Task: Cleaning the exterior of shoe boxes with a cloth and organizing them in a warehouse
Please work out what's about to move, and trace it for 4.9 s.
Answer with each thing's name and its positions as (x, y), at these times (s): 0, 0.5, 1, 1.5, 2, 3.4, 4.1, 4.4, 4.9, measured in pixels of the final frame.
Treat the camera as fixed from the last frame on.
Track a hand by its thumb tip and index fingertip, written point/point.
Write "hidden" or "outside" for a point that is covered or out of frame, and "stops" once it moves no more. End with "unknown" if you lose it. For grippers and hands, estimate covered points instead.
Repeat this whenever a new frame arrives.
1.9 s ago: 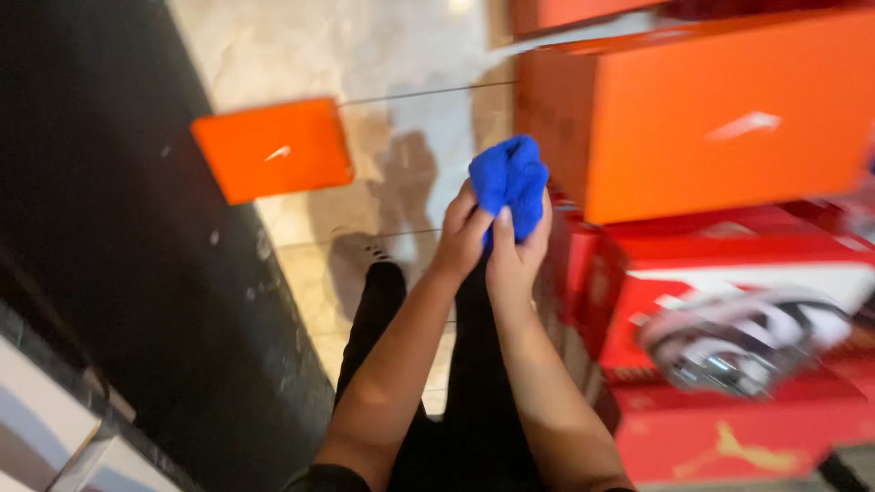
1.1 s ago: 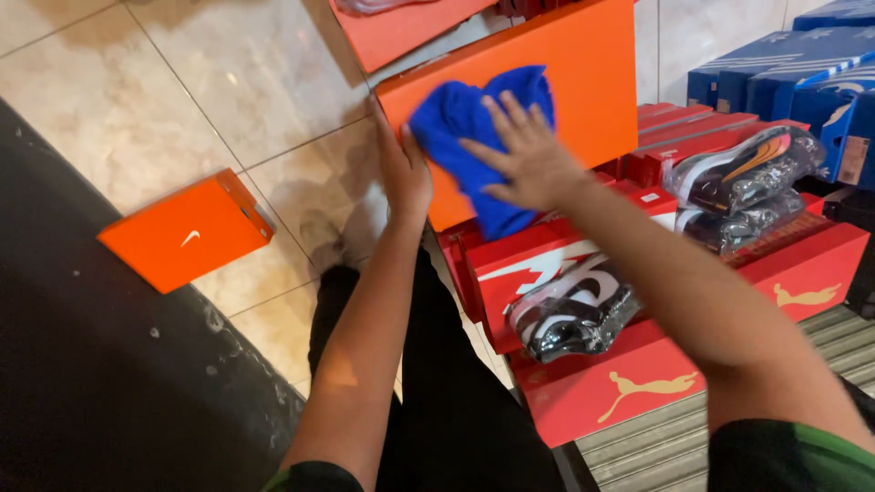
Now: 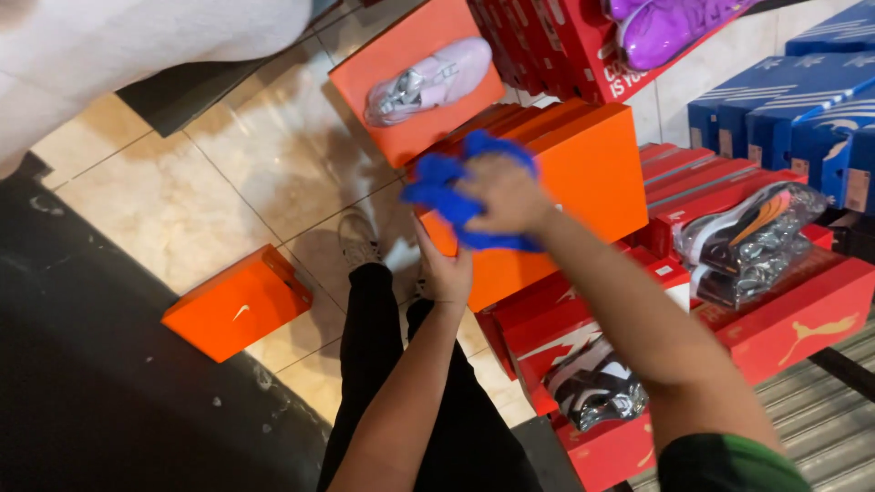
blue cloth: (465, 191) (450, 188) (567, 128) (616, 140) (607, 193) (483, 186) (792, 158) (666, 271) (640, 246)
orange Nike shoe box: (540, 202) (542, 212) (533, 214) (540, 213) (534, 220) (550, 211) (550, 230) (583, 255) (573, 254)
left hand: (462, 240)/(417, 217) (472, 232)/(417, 216) (476, 225)/(423, 212) (479, 222)/(424, 210) (476, 222)/(424, 207) (446, 229)/(423, 206) (504, 346)/(507, 321) (529, 376)/(537, 381) (510, 377)/(535, 383)
right hand: (457, 225)/(455, 184) (438, 222)/(437, 187) (541, 110)/(564, 119) (596, 162)/(621, 111) (647, 166)/(652, 172) (465, 231)/(460, 198) (804, 207)/(789, 211) (638, 257)/(640, 241) (649, 269)/(631, 237)

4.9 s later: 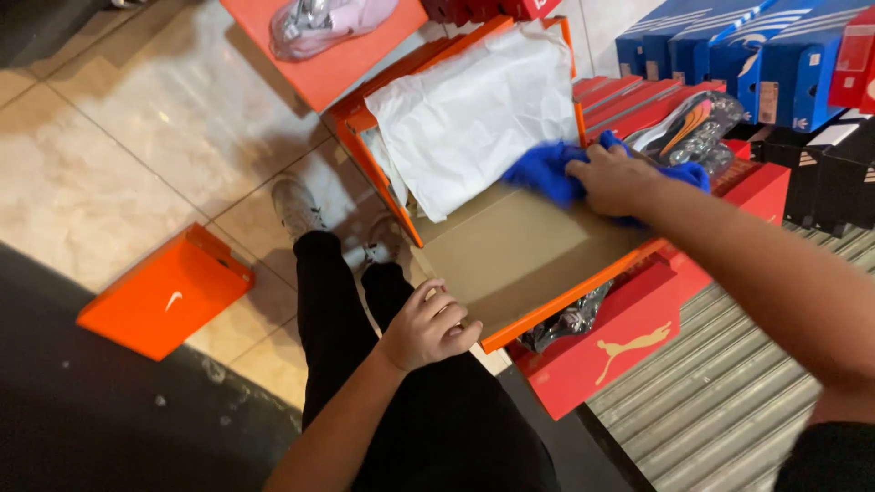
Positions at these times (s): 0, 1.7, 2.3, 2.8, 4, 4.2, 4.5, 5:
blue cloth: (581, 175) hidden (516, 175) (689, 47) (605, 125) (602, 127) (591, 129) (476, 179)
orange Nike shoe box: (506, 184) (505, 162) (496, 160) (494, 144) (512, 148) (507, 150) (491, 149) (306, 258)
left hand: (451, 321)/(478, 323) (451, 280)/(441, 249) (452, 286)/(450, 267) (422, 235)/(399, 201) (418, 124)/(407, 110) (398, 177)/(366, 148) (410, 182)/(387, 158) (180, 327)/(177, 305)

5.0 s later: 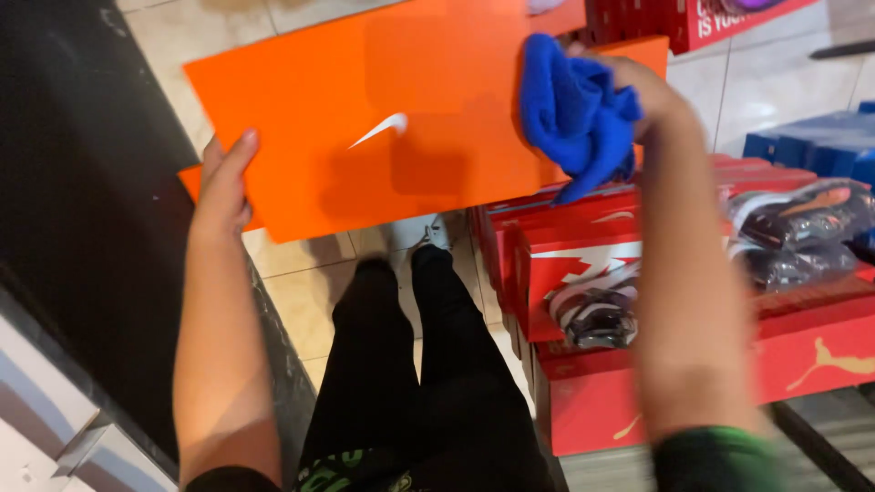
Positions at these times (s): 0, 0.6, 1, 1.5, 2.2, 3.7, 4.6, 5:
blue cloth: (574, 116) (345, 239) (358, 235) (335, 222) (379, 236) (314, 233) (322, 225) (405, 215)
orange Nike shoe box: (383, 126) (250, 218) (266, 216) (254, 219) (253, 221) (234, 212) (241, 210) (230, 186)
left hand: (246, 141)/(252, 127) (174, 230)/(175, 219) (195, 222)/(199, 218) (194, 222)/(198, 219) (202, 223)/(192, 217) (231, 212)/(204, 208) (240, 211)/(211, 207) (383, 214)/(391, 189)
right hand: (586, 57)/(564, 83) (335, 263)/(337, 189) (342, 246)/(349, 226) (330, 230)/(321, 200) (387, 231)/(383, 232) (300, 232)/(306, 206) (323, 221)/(325, 221) (395, 229)/(408, 209)

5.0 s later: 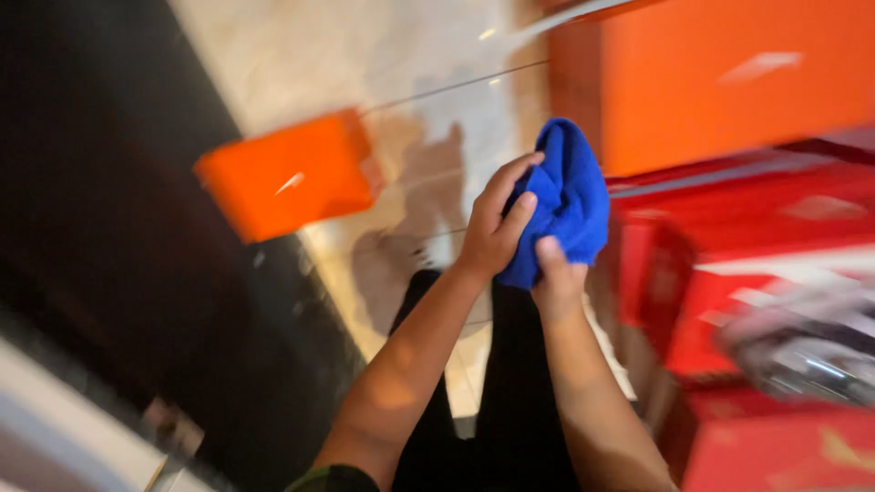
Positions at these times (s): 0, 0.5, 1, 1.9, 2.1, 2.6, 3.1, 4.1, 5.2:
blue cloth: (563, 202) outside outside outside outside outside (829, 71) (689, 2) (593, 37)
orange Nike shoe box: (745, 75) (745, 75) (745, 75) (745, 75) (745, 75) (723, 44) (713, 38) outside (714, 23)
left hand: (532, 200)/(541, 159) (618, 0)/outside outside (626, 7)/outside outside outside outside outside (612, 57)/(583, 62)
right hand: (545, 223)/(563, 193) (726, 31)/outside outside outside outside outside outside/(853, 72) (685, 1)/(681, 28) (739, 18)/outside

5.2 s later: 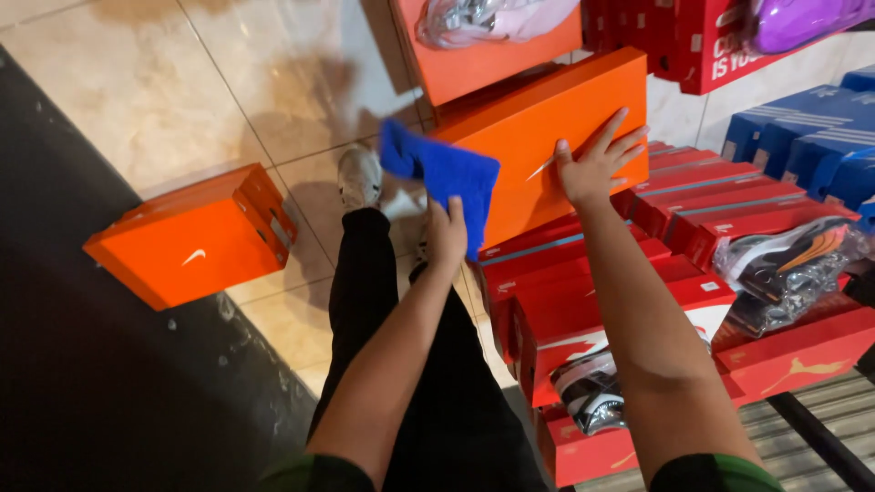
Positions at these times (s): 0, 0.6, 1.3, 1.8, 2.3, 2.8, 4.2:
blue cloth: (448, 175) (380, 194) (606, 221) (561, 221) (624, 169) (491, 264) (398, 241)
orange Nike shoe box: (540, 153) (513, 166) (580, 201) (593, 197) (574, 181) (586, 177) (503, 168)
left hand: (462, 196)/(446, 188) (350, 186)/(365, 186) (580, 245)/(603, 223) (547, 244)/(558, 234) (630, 207)/(655, 187) (488, 301)/(495, 294) (414, 202)/(405, 194)
right hand: (562, 141)/(627, 111) (509, 173)/(512, 117) (584, 303)/(599, 275) (596, 301)/(611, 289) (596, 299)/(606, 292) (599, 298)/(614, 287) (596, 143)/(614, 123)

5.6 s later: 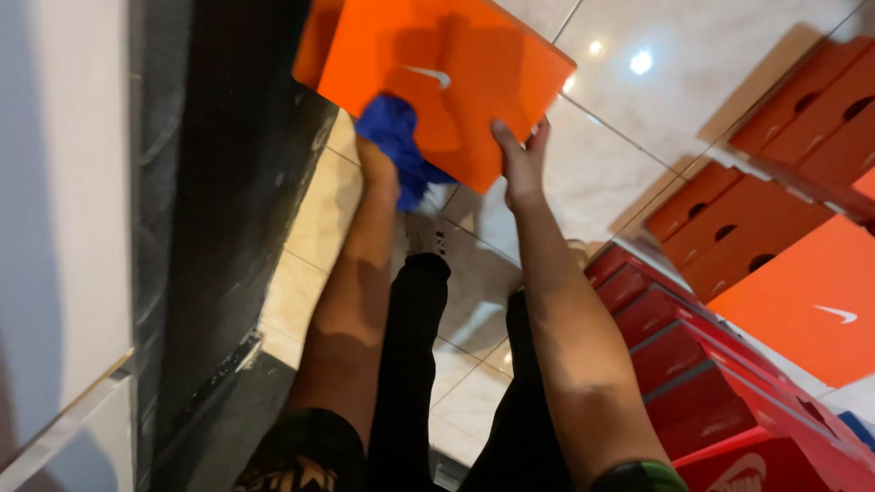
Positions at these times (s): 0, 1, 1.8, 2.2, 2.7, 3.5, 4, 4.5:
blue cloth: (394, 144) (770, 292) outside outside outside outside outside outside
orange Nike shoe box: (440, 79) (404, 20) stops
orange Nike shoe box: (813, 307) (813, 307) (813, 307) (813, 307) (813, 307) (815, 317) (823, 306) (809, 283)
left hand: (379, 133)/(369, 115) (777, 249)/(793, 240) (874, 258)/(836, 214) (862, 259)/(846, 239) outside/(858, 234) (852, 289)/(836, 245) outside outside/(863, 222)
right hand: (497, 122)/(534, 111) (740, 295)/(795, 295) outside outside outside outside outside outside

